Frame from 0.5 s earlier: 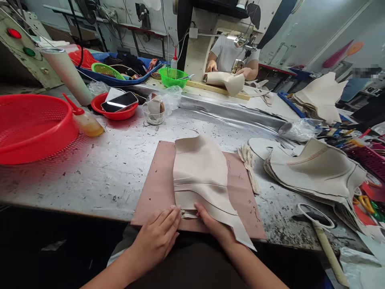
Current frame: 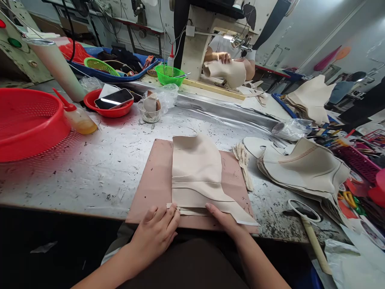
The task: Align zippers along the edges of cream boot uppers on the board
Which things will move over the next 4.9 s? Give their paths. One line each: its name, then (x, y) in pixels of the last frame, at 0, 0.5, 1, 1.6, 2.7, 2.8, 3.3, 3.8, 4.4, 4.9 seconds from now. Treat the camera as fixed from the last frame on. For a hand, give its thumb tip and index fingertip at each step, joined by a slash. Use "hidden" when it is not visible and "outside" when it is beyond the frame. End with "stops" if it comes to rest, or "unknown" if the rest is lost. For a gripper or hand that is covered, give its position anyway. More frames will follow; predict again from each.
cream boot upper: (197, 177) (197, 176) (197, 174) (197, 168) (197, 168) (197, 168) (198, 169) (201, 168) (197, 173) (226, 214)
cream zipper: (192, 212) (196, 210) (203, 211) (211, 207) (182, 205) (183, 206) (186, 207) (188, 207) (199, 210) (193, 184)
left hand: (176, 226)/(179, 211) (181, 229)/(187, 206) (194, 232)/(201, 205) (201, 232)/(210, 204) (218, 232)/(220, 213) (221, 221)/(225, 210) (226, 204)/(224, 209) (230, 208)/(229, 208) (186, 192)/(175, 172) (165, 254)/(173, 226)

